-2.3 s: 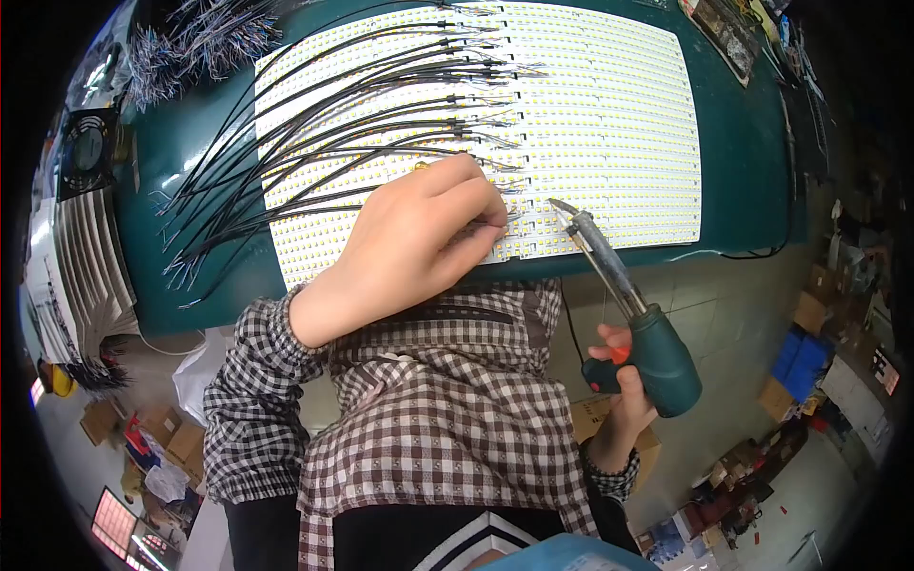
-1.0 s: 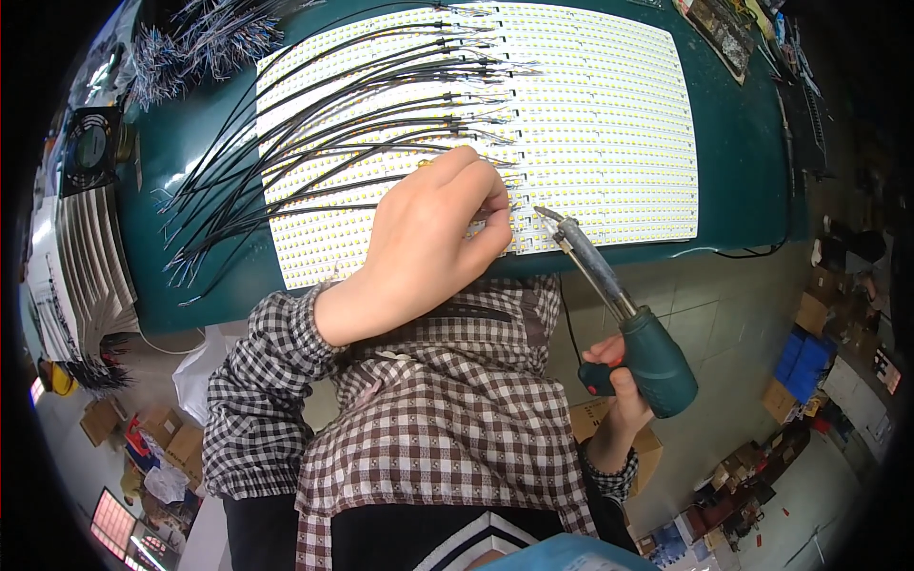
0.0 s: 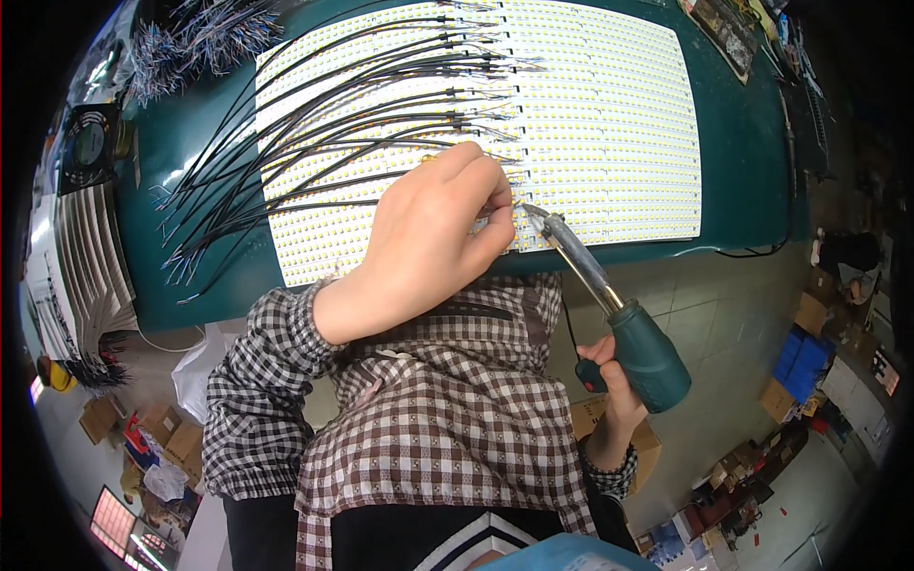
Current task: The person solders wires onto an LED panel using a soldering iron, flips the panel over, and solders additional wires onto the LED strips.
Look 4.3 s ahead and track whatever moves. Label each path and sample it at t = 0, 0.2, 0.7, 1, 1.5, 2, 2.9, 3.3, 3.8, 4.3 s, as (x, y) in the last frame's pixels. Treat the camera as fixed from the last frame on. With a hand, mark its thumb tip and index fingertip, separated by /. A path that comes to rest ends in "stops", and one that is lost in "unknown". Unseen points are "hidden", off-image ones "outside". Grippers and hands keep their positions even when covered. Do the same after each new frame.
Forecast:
green soldering gun: (634, 334) (640, 336) (653, 329) (684, 312) (698, 306) (693, 334) (662, 344) (667, 334) (657, 344) (638, 350)
black cable: hidden hidden hidden hidden (298, 84) (334, 212) (333, 231) (331, 203) (336, 210) (339, 205)
right hand: (599, 366)/(597, 349) (605, 369)/(601, 348) (622, 363)/(615, 328) (663, 345)/(658, 283) (679, 341)/(669, 288) (672, 365)/(666, 306) (636, 364)/(635, 328) (643, 360)/(637, 313) (637, 376)/(638, 321) (617, 384)/(609, 344)

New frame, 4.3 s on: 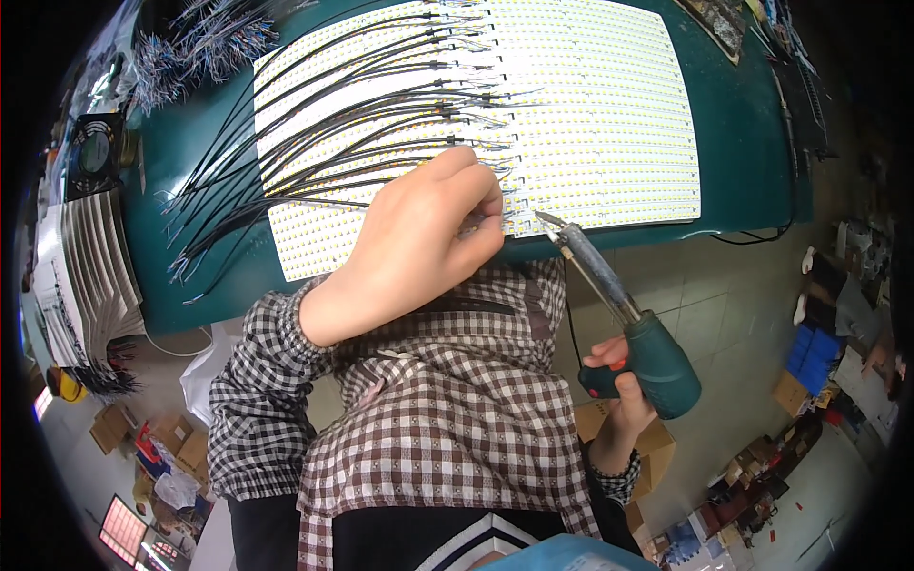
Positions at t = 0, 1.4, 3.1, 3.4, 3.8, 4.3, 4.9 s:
green soldering gun: (647, 343) (632, 342) (636, 343) (634, 342) (632, 341) (639, 344) (680, 325)
black cable: (336, 203) (342, 202) (340, 195) (340, 195) (341, 195) (341, 194) (341, 178)
right hand: (625, 378)/(617, 337) (597, 372)/(598, 351) (607, 376)/(602, 352) (602, 375)/(600, 353) (601, 373)/(598, 353) (607, 377)/(604, 352) (654, 358)/(652, 298)

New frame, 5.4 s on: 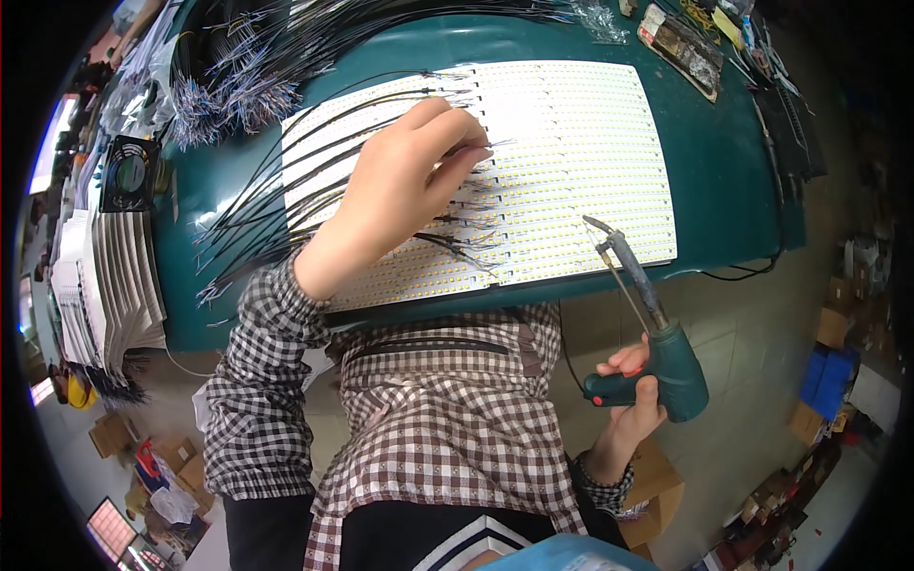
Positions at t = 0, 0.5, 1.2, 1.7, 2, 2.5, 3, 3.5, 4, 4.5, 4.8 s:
green soldering gun: (668, 353) (661, 367) (636, 379) (612, 382) (610, 381) (612, 382) (618, 381) (626, 382) stops
black cable: (331, 194) (356, 257) (360, 259) (360, 260) (359, 259) (360, 260) (361, 261) (365, 259) (365, 257) (364, 267) (364, 267)
left hand: (479, 157)/(474, 146) (466, 279)/(467, 273) (480, 281)/(476, 274) stops
right hand: (650, 381)/(646, 330) (639, 399)/(631, 365) (612, 411)/(610, 373) (582, 413)/(582, 392) (578, 412)/(579, 393) (577, 410)/(577, 395) (583, 415)/(588, 380) (595, 414)/(600, 372) stops

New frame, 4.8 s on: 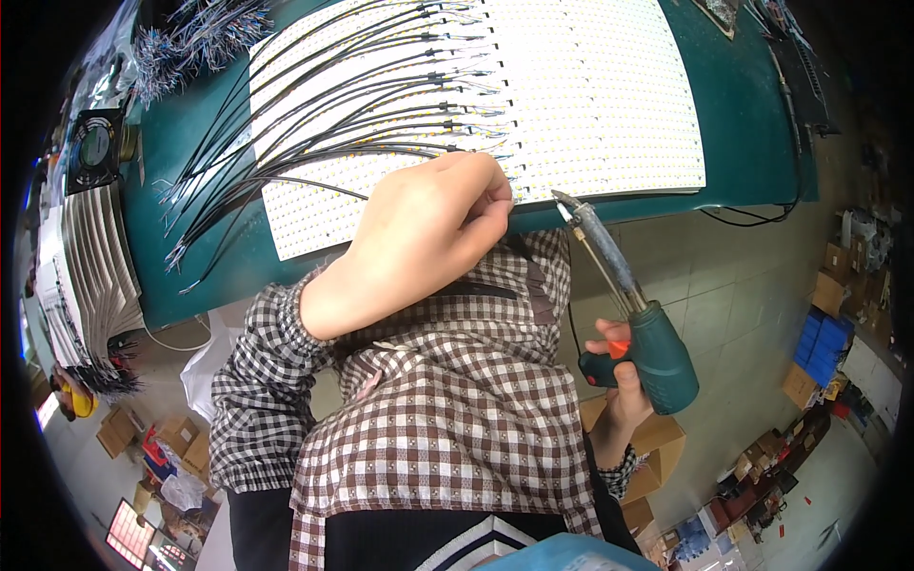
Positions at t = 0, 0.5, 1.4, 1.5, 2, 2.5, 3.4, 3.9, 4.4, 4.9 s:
green soldering gun: (653, 335) (647, 338) (636, 331) (636, 331) (643, 336) (738, 276) (793, 147) (787, 161) (778, 164) (760, 158)
white LED panel: (483, 94) (483, 94) (483, 94) (483, 94) (483, 94) (483, 94) (483, 94) (483, 94) (467, 110) (461, 113)
bunch of black cables: (326, 103) (326, 103) (326, 103) (326, 103) (326, 103) (326, 103) (318, 141) (310, 151) (341, 146) (330, 140)
black cable: (337, 188) (339, 182) (341, 179) (341, 179) (342, 183) (320, 182) (320, 182) (316, 189) (355, 174) (345, 165)
right hand: (620, 368)/(621, 318) (618, 370)/(615, 323) (603, 364)/(600, 341) (602, 364)/(599, 341) (609, 369)/(603, 340) (744, 303)/(710, 248) (807, 171)/(776, 132) (802, 178)/(770, 143) (790, 171)/(762, 138) (780, 154)/(751, 125)

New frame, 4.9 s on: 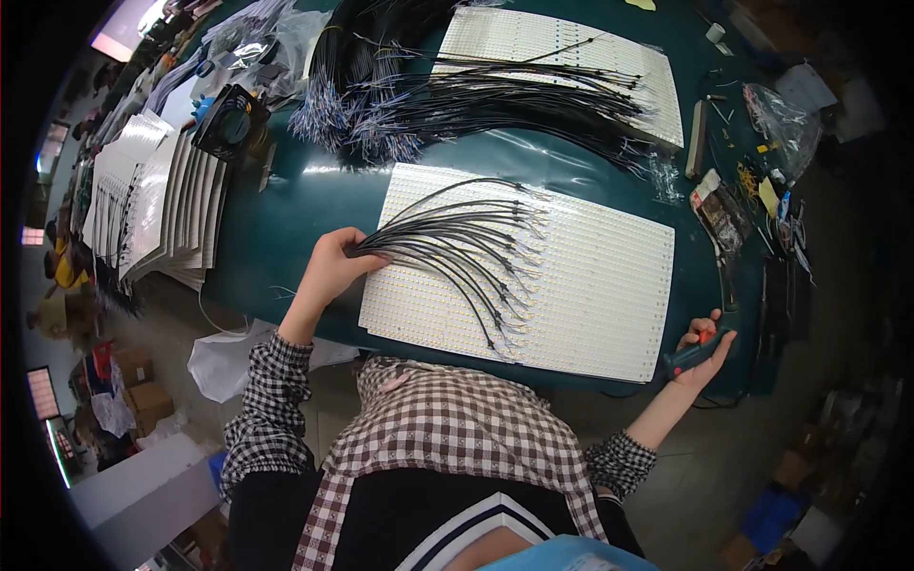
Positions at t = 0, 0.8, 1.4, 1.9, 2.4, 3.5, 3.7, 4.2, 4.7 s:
green soldering gun: (714, 337) (704, 318) (706, 330) (719, 334) (693, 332) (669, 258) (689, 274) (657, 295) (651, 297)
white LED panel: (520, 274) (382, 83) (541, 261) (528, 263) (538, 276) stops
bunch of black cables: (428, 246) hidden (615, 272) (440, 236) (462, 252) stops
left hand: (382, 266)/(371, 252) (573, 3)/outside (681, 230)/(695, 257) (335, 222)/(359, 206) (505, 198)/(515, 178) (548, 208)/(543, 204) stops
right hand: (732, 335)/(715, 312) (724, 311)/(707, 289) (727, 330)/(712, 306) (731, 344)/(707, 317) (703, 348)/(689, 326) (667, 267)/(658, 250) (683, 288)/(669, 269) (638, 311)/(638, 299) (629, 317)/(632, 301)

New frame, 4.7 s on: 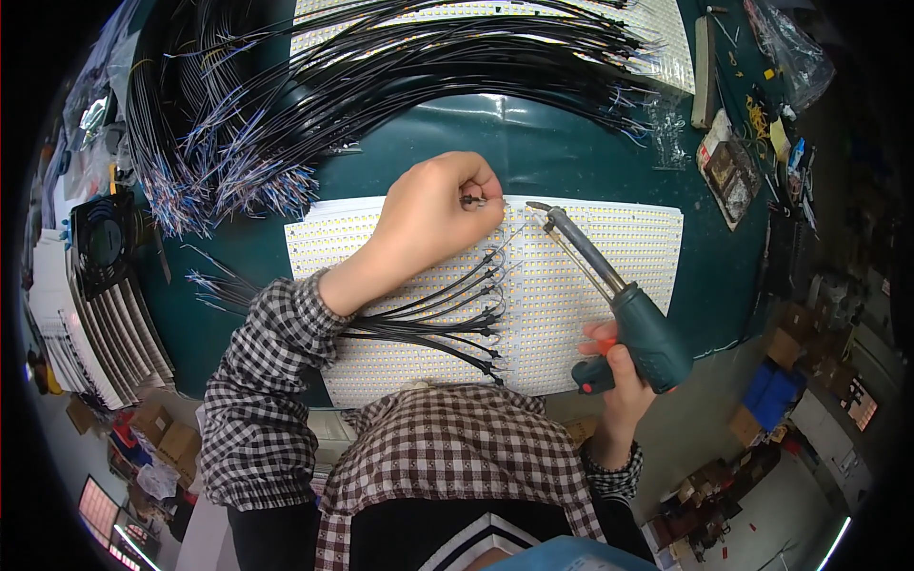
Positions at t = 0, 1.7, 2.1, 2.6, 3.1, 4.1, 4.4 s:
green soldering gun: (637, 317) (627, 322) (641, 323) (645, 331) (638, 332) (613, 333) (610, 333)
left hand: (491, 205)/(483, 200) (490, 213)/(482, 205) (503, 234)/(496, 206) (490, 223)/(484, 217) (490, 218)/(484, 209) (493, 225)/(490, 217) unknown
right hand: (609, 347)/(613, 318) (589, 349)/(595, 338) (601, 347)/(605, 334) (617, 353)/(619, 330) (607, 359)/(618, 322) (581, 359)/(586, 344) (582, 359)/(586, 344)

